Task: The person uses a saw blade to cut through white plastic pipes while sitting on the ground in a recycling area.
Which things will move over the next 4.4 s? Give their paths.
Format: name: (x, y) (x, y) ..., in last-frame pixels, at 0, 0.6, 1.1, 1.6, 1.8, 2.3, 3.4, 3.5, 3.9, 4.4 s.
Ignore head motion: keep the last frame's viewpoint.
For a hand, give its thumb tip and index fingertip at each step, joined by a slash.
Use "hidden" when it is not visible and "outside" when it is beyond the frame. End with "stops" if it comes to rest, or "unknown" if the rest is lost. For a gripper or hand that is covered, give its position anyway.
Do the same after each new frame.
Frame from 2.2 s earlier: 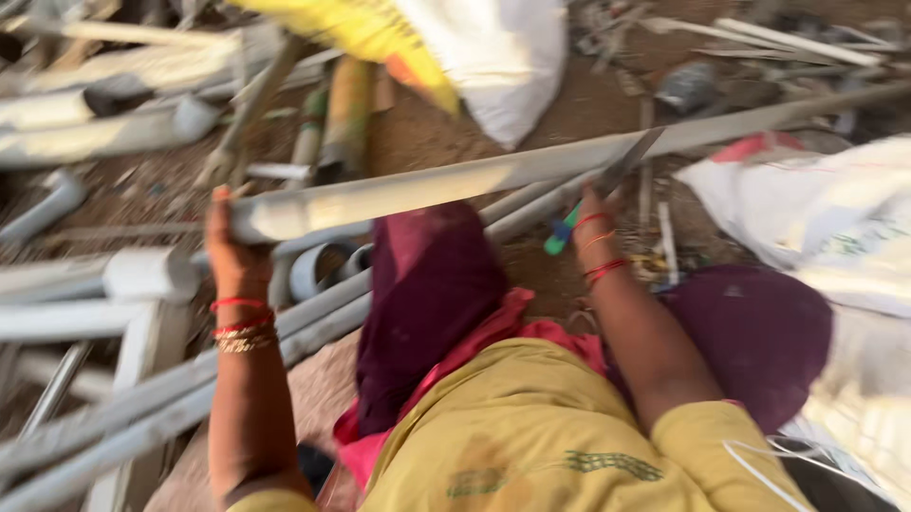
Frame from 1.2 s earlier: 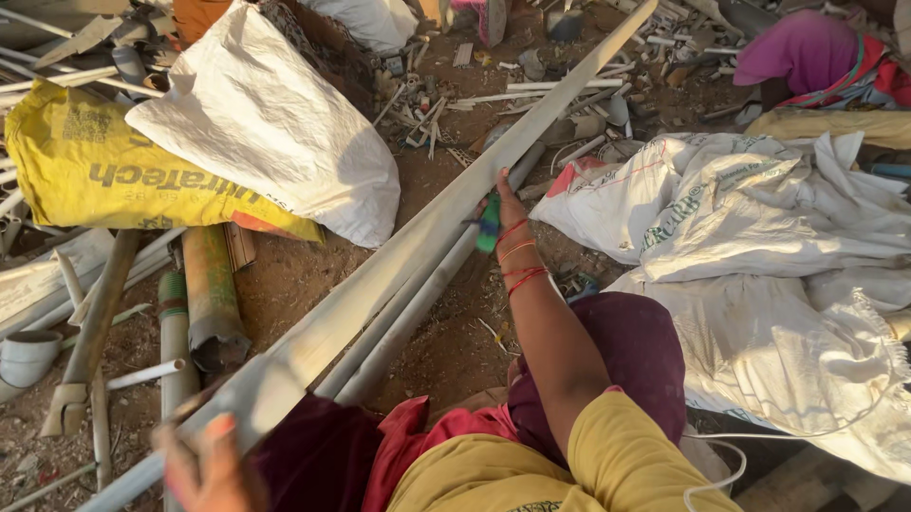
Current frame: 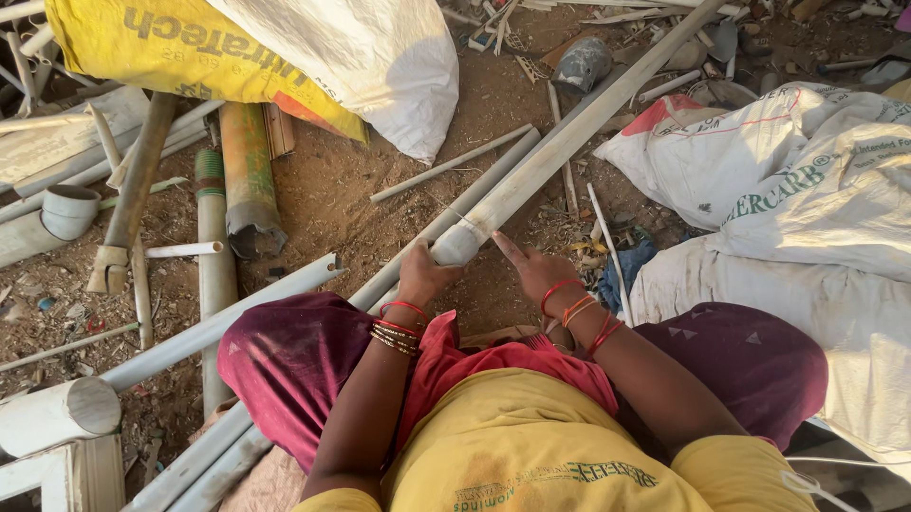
long off-white plastic pipe with socket end: (584, 125) (576, 140) (574, 142) (572, 143) (572, 146) (575, 148) (575, 151) (578, 152) (576, 153) (570, 145)
green-handled saw blade knife: hidden hidden (503, 220) (521, 206) (522, 208) (510, 224) (522, 215) (505, 247) (522, 225) (502, 240)
left hand: (462, 271)/(432, 247) (469, 283)/(450, 253) (475, 287)/(457, 247) (480, 288)/(462, 250) (477, 292)/(462, 253) (470, 296)/(459, 250) (484, 294)/(457, 261) (485, 295)/(458, 263) (474, 284)/(454, 273) (456, 257)/(470, 272)
right hand: (530, 272)/(498, 233) (534, 265)/(495, 233) (545, 249)/(520, 213) (529, 238)/(522, 204) (535, 235)/(529, 203) (535, 238)/(519, 210) (548, 252)/(529, 211) (535, 257)/(515, 225) (550, 253)/(529, 217) (547, 257)/(521, 222)

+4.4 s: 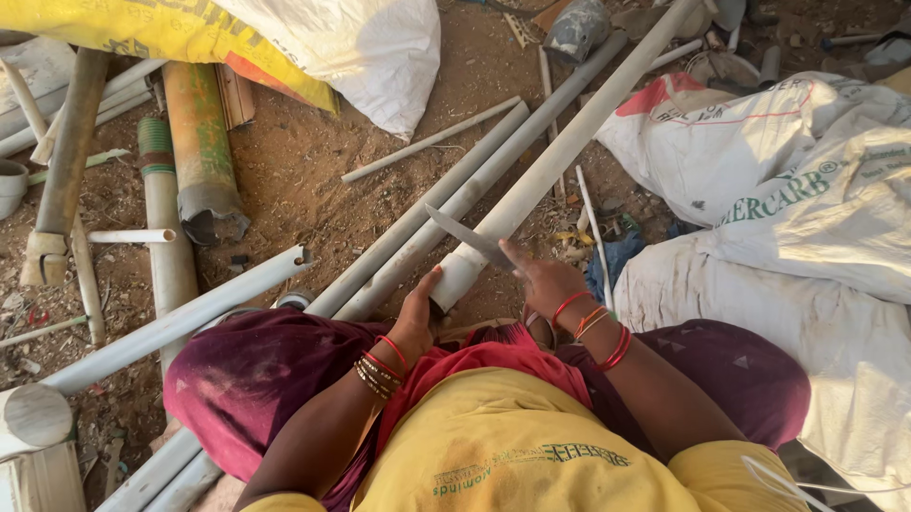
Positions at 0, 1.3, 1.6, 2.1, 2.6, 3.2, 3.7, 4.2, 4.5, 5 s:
long off-white plastic pipe with socket end: (564, 148) (590, 134) (578, 143) (583, 150) (570, 159) (575, 162) (564, 163) (557, 153) (561, 157) (559, 165)
green-handled saw blade knife: (487, 249) (487, 250) (521, 218) (514, 233) (556, 197) (488, 256) (558, 194) (563, 193) (539, 209) (555, 196)
left hand: (437, 267)/(452, 281) (458, 314)/(422, 290) (456, 315)/(428, 286) (445, 327)/(440, 314) (429, 354)/(407, 314) (431, 345)/(430, 332) (423, 334)/(426, 322) (412, 323)/(409, 314) (416, 318)/(408, 320) (421, 346)/(422, 336)
right hand: (534, 268)/(508, 230) (537, 263)/(512, 230) (552, 249)/(529, 211) (540, 255)/(516, 217) (562, 232)/(554, 209) (533, 269)/(508, 237) (581, 229)/(567, 186) (561, 230)/(566, 204) (555, 233)/(547, 211) (574, 233)/(558, 191)

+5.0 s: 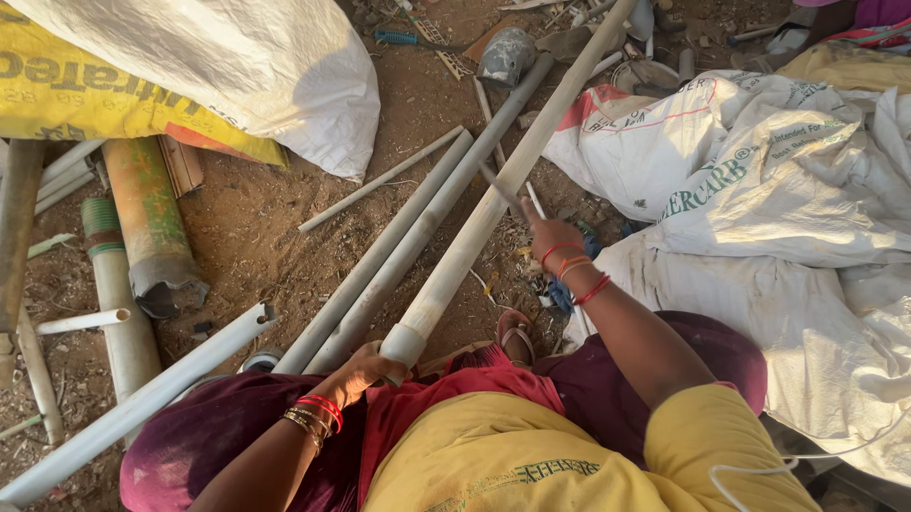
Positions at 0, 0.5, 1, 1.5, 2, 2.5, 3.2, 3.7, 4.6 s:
long off-white plastic pipe with socket end: (512, 175) (522, 170) (518, 167) (503, 183) (498, 187) (502, 181) stops
green-handled saw blade knife: (514, 205) (460, 273) (431, 300) (453, 281) (474, 242) (434, 300) (436, 299) (465, 245) (428, 306)
left hand: (403, 374)/(404, 363) (410, 378)/(394, 353) (418, 368)/(404, 355) (411, 343)/(414, 340) (411, 332)/(419, 338) (403, 323)/(420, 335) (422, 338)/(419, 335) (424, 352)/(392, 328) (415, 360)/(397, 345)
right hand: (538, 238)/(516, 200) (501, 288)/(470, 260) (484, 312)/(449, 281) (489, 304)/(453, 267) (506, 280)/(481, 242) (498, 328)/(455, 291) (482, 314)/(451, 281) (503, 285)/(472, 246) (473, 320)/(441, 284)

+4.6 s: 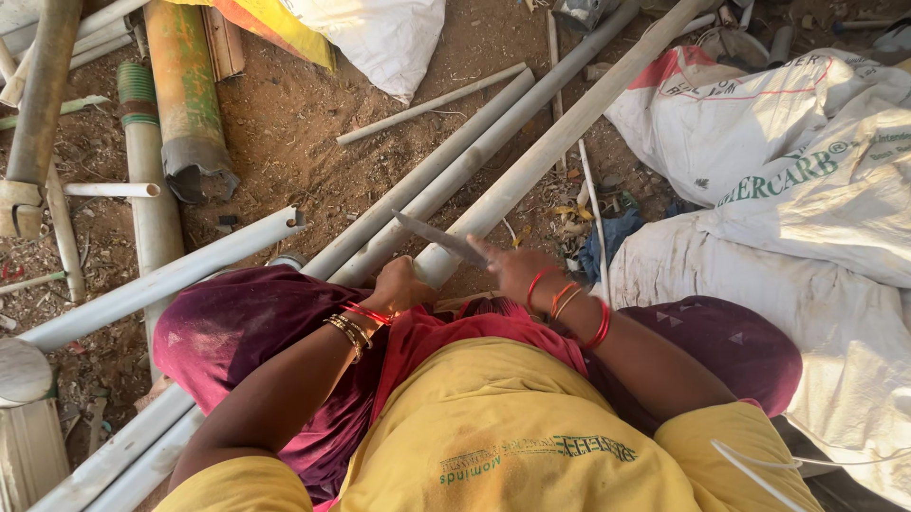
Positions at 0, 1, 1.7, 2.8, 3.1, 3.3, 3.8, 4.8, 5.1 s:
long off-white plastic pipe with socket end: (561, 137) (572, 131) (568, 126) (572, 119) (573, 121) (590, 117) stops
green-handled saw blade knife: (458, 247) (565, 167) (532, 186) (541, 181) (563, 160) (516, 196) (472, 241) (491, 218) (572, 153)
left hand: (433, 298)/(416, 281) (433, 299)/(416, 280) (419, 290)/(425, 292) (402, 259)/(426, 296) (409, 263)/(439, 295) (422, 285)/(443, 292) (415, 324)/(394, 288) (411, 322)/(395, 270) (414, 320)/(398, 274)
right hand: (500, 270)/(476, 228) (576, 204)/(579, 169) (549, 208)/(542, 184) (545, 219)/(554, 184) (570, 197)/(575, 161) (538, 231)/(521, 188) (506, 268)/(472, 233) (512, 247)/(490, 206) (580, 200)/(578, 153)

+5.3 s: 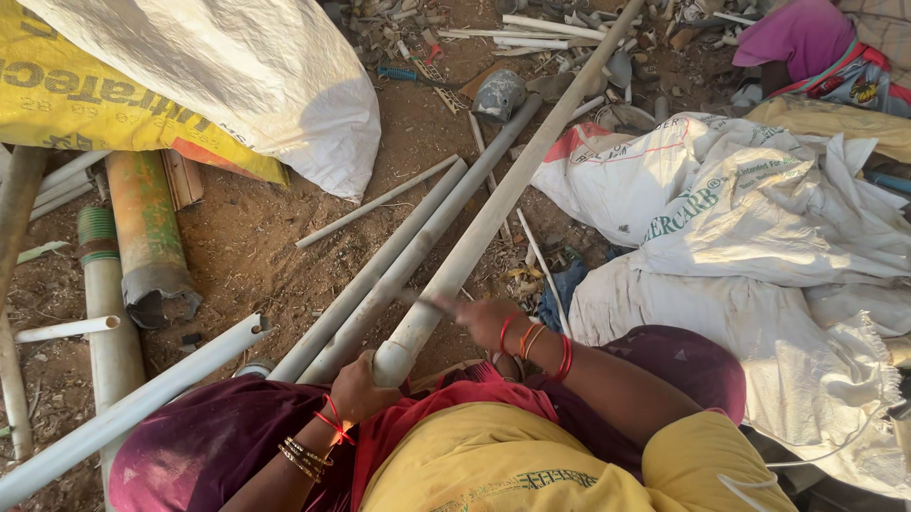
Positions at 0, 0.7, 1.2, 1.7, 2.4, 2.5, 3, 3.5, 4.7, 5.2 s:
long off-white plastic pipe with socket end: (515, 181) (515, 184) (512, 188) (502, 192) (517, 177) (512, 182) (483, 215) (457, 164) (493, 198) (496, 190)
green-handled saw blade knife: (436, 304) (473, 250) (502, 222) (514, 208) (415, 307) (385, 322) (386, 260) (358, 242) (388, 274) (386, 286)
left hand: (399, 395)/(382, 360) (403, 366)/(390, 372) (404, 388)/(395, 368) (364, 379)/(347, 347) (370, 377)/(337, 347) (357, 391)/(331, 356) (215, 473)/(95, 468) (71, 385)/outside (310, 369)/(275, 335) (308, 370)/(276, 336)
right hand: (473, 322)/(440, 293) (496, 273)/(475, 237) (519, 255)/(506, 231) (537, 245)/(526, 202) (455, 329)/(420, 301) (439, 336)/(405, 311) (445, 293)/(424, 249) (421, 280)/(400, 234) (423, 309)/(414, 258) (420, 334)/(403, 276)

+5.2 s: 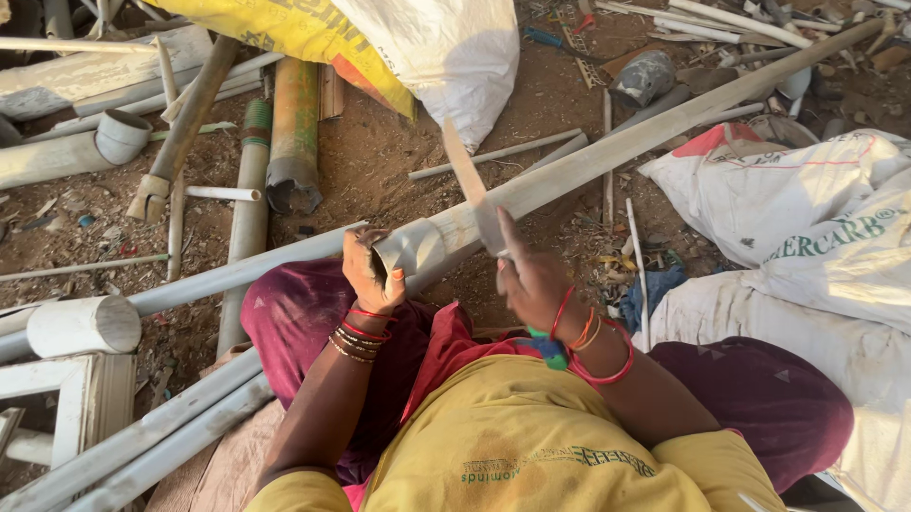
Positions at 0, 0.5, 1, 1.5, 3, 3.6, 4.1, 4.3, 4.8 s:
long off-white plastic pipe with socket end: (619, 148) (605, 151) (604, 152) (602, 138) (617, 145) (619, 159) (619, 158) (619, 159) (628, 152)
green-handled saw blade knife: (485, 216) (453, 237) (448, 241) (435, 241) (450, 233) (505, 220) (488, 236) (491, 225) (581, 199)
left hand: (403, 265)/(382, 232) (404, 271)/(384, 233) (385, 247)/(377, 226) (354, 214)/(364, 227) (428, 260)/(390, 225) (435, 261)/(411, 252) (441, 255)/(427, 250) (440, 252)/(433, 249) (448, 288)/(424, 246)
right hand: (504, 269)/(504, 210) (482, 294)/(478, 233) (468, 287)/(463, 225) (458, 284)/(455, 232) (475, 272)/(478, 225) (506, 246)/(511, 205) (495, 257)/(501, 213) (498, 253)/(501, 209) (575, 228)/(584, 190)

